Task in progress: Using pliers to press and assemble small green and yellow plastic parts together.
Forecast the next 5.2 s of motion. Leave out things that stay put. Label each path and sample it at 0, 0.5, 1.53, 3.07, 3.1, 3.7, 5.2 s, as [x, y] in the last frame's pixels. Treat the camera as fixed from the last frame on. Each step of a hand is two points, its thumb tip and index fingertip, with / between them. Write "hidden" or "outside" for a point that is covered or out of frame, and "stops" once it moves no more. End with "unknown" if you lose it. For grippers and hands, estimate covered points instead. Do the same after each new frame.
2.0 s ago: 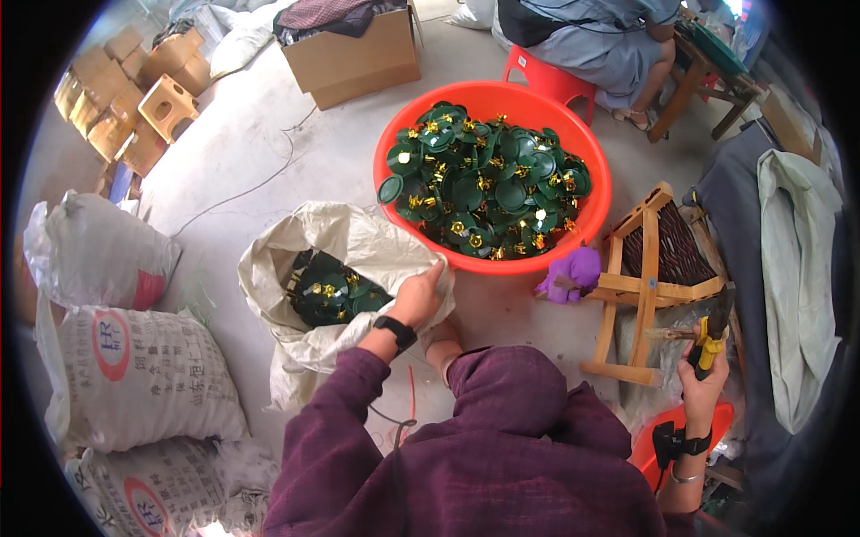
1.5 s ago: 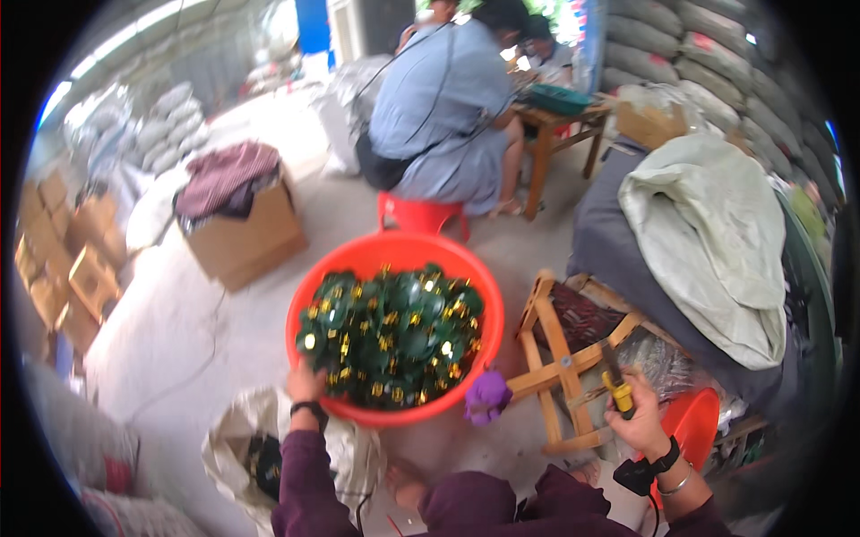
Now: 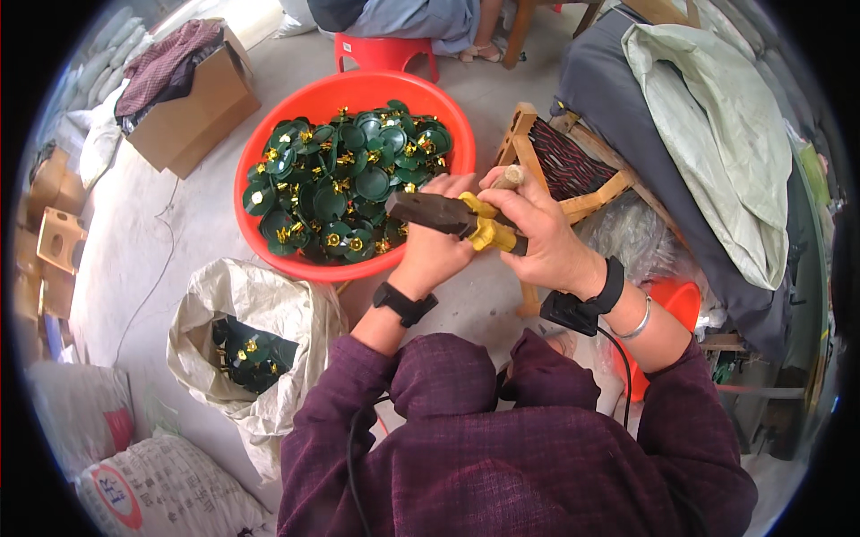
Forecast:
yellow-handled pliers: [473, 222] [613, 158] [550, 197] [558, 191] [545, 198] [584, 179] [475, 192]
short wooden stick: [503, 184] [482, 186] [474, 205] [489, 189] [478, 200] [510, 184] [510, 164]
green and gold plastic part: hidden hidden hidden [482, 236] [479, 241] [268, 293] hidden
left hand: [479, 218]/[476, 191] [484, 211]/[482, 205] [292, 261]/[283, 244] [486, 218]/[480, 215] [485, 220]/[479, 215] [282, 290]/[268, 275] [448, 267]/[458, 246]
right hand: [501, 239]/[478, 195] [617, 175]/[615, 127] [529, 239]/[516, 183] [591, 207]/[579, 165] [576, 223]/[562, 180] [566, 215]/[552, 159] [508, 217]/[486, 170]

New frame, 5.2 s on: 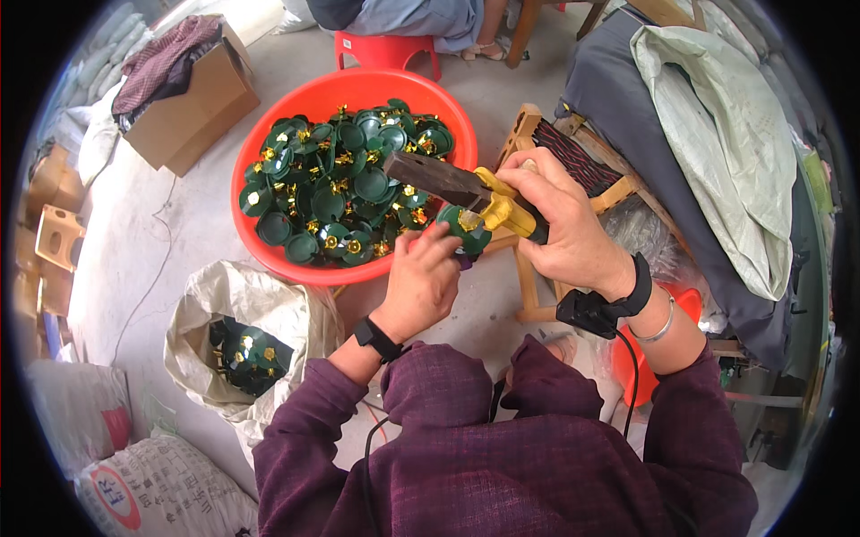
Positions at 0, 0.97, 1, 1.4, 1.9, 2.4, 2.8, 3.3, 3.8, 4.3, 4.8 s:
yellow-handled pliers: [484, 200] [488, 232] [483, 230] [633, 164] [603, 182] [584, 182] [502, 215] [482, 229] [541, 219] [561, 195] [585, 197]
short wooden stick: [521, 172] [529, 194] [525, 193] [536, 189] [531, 188] [527, 192] [532, 187] [514, 190] [471, 217] [491, 200] [529, 208]
green and gold plastic part: [465, 231] [300, 289] [295, 291] [249, 309] hidden hidden hidden hidden hidden hidden hidden
green and gold plastic part: hidden hidden hidden hidden hidden [459, 229] [467, 237] [475, 252] [481, 242] [316, 272] hidden
left hand: [452, 273]/[463, 252] [487, 231]/[485, 215] [490, 232]/[488, 213] [260, 305]/[245, 288] [319, 255]/[310, 248] [444, 223]/[447, 217] [452, 217]/[456, 212] [490, 237]/[486, 216] [480, 229]/[481, 225] [308, 271]/[301, 261] [272, 229]/[276, 233]
right hand: [517, 227]/[497, 178] [529, 256]/[504, 206] [521, 260]/[494, 211] [595, 221]/[591, 156] [586, 228]/[573, 171] [574, 225]/[570, 167] [529, 241]/[510, 195] [519, 246]/[496, 206] [572, 249]/[560, 199] [545, 236]/[530, 173] [572, 241]/[561, 190]

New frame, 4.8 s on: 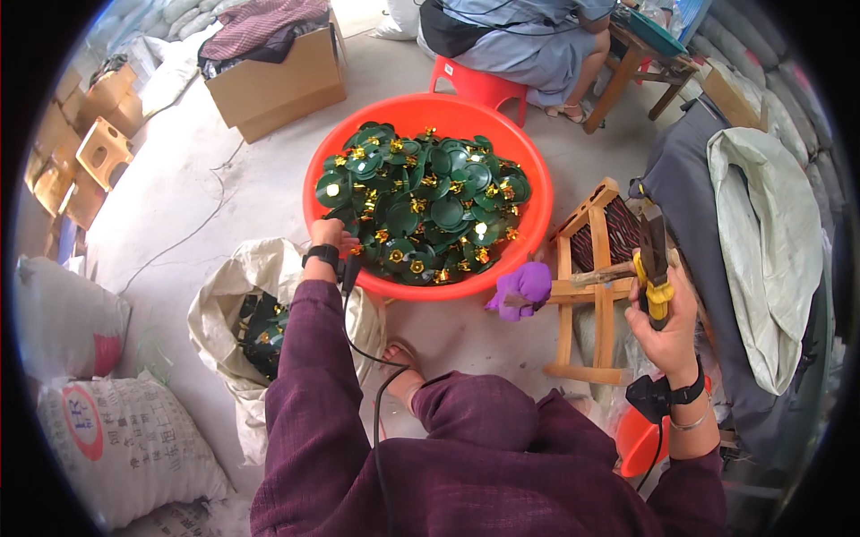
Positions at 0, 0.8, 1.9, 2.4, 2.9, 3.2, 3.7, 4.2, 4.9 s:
yellow-handled pliers: [654, 275] [645, 267] [631, 285] [637, 251] [694, 265] [710, 269] [673, 254] [593, 270] [608, 289]
short wooden stick: [607, 274] [606, 266] [553, 267] [563, 258] [630, 260] [646, 261] [610, 257] [594, 252] [593, 254]
green and gold plastic part: [341, 220] [537, 275] [548, 296] [403, 264] hidden hidden hidden hidden hidden
green and gold plastic part: hidden hidden hidden hidden [339, 191] [335, 194] [541, 279] [550, 271] hidden
left hand: [340, 221]/[341, 226] [526, 273]/[527, 268] [558, 284]/[555, 280] [405, 273]/[401, 259] [350, 211]/[340, 205] [339, 210]/[337, 210] [519, 295]/[551, 286] [561, 286]/[560, 244] [550, 281]/[553, 265]
right hand: [634, 310]/[638, 265] [628, 302]/[638, 254] [645, 303]/[650, 257] [596, 296]/[605, 234] [646, 300]/[658, 252] [668, 299]/[679, 256] [638, 293]/[648, 244] [592, 300]/[594, 259] [620, 310]/[623, 262]

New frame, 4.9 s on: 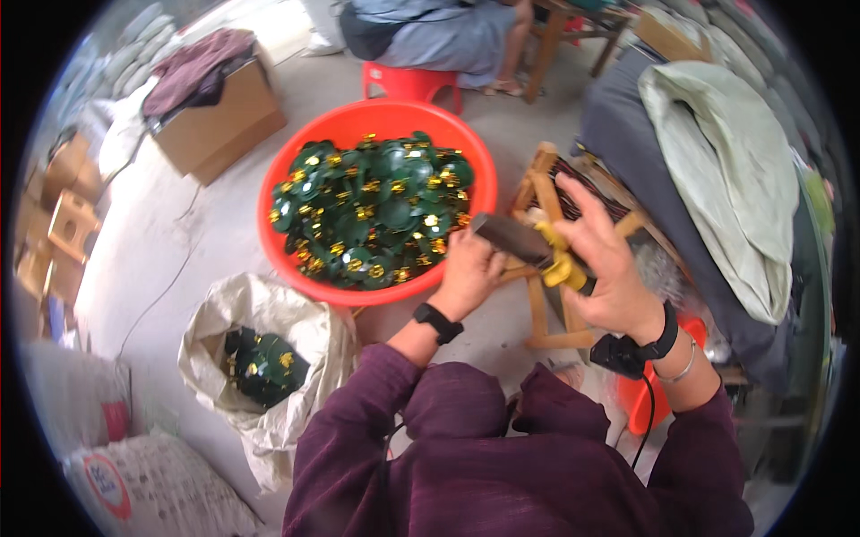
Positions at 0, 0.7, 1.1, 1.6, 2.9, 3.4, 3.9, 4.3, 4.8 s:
yellow-handled pliers: [548, 255] [589, 210] [581, 243] [599, 245] [584, 343] [543, 390] [539, 394] [529, 396] [528, 382]
short wooden stick: [529, 224] [528, 226] [544, 250] [567, 257] [623, 308] [587, 355] [581, 362] [573, 362] [569, 348]
green and gold plastic part: hidden hidden hidden hidden [369, 270] [412, 290] [432, 294] [436, 291] [443, 301]
left hand: [503, 259]/[503, 243] [322, 270]/[318, 262] [324, 277]/[321, 273] [334, 271]/[325, 266] [360, 272]/[360, 264] [426, 300]/[425, 290] [437, 301]/[435, 293] [441, 302]/[439, 294] [446, 312]/[448, 308]
right hand: [569, 273]/[554, 224] [575, 253]/[565, 210] [579, 272]/[574, 222] [592, 280]/[596, 230] [588, 366]/[611, 325] [582, 383]/[583, 366] [578, 393]/[576, 378] [569, 394]/[566, 380] [560, 391]/[558, 367]

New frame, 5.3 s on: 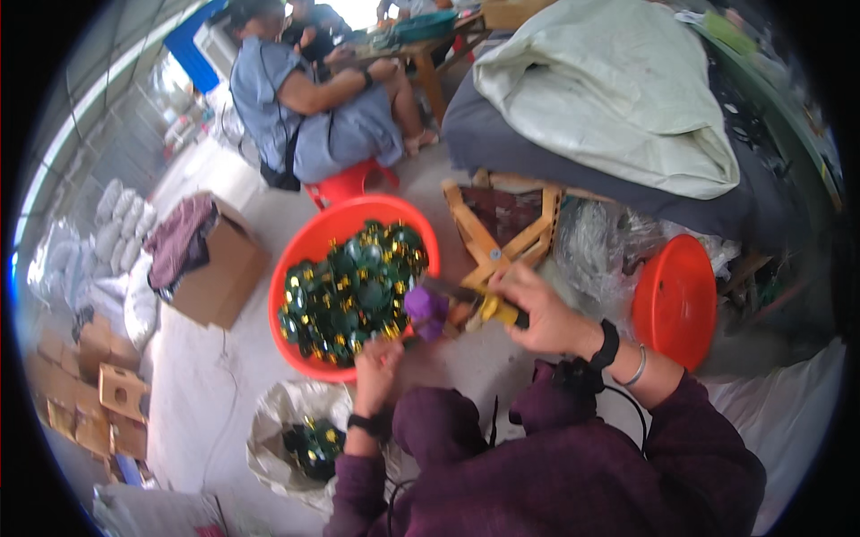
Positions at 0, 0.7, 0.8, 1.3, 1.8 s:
yellow-handled pliers: [484, 303] [421, 266] [409, 273] [379, 304] [410, 244]
short wooden stick: [481, 313] [416, 281] [429, 253] [410, 265] [412, 277]
green and gold plastic part: [403, 345] [428, 297] [429, 300] [433, 301] [438, 301]
left hand: [398, 347]/[399, 341] [431, 320]/[431, 301] [432, 320]/[433, 300] [420, 294]/[405, 276] [433, 282]/[432, 276]
right hand: [509, 325]/[485, 292] [450, 286]/[426, 256] [445, 287]/[417, 259] [424, 298]/[395, 281] [450, 258]/[419, 220]

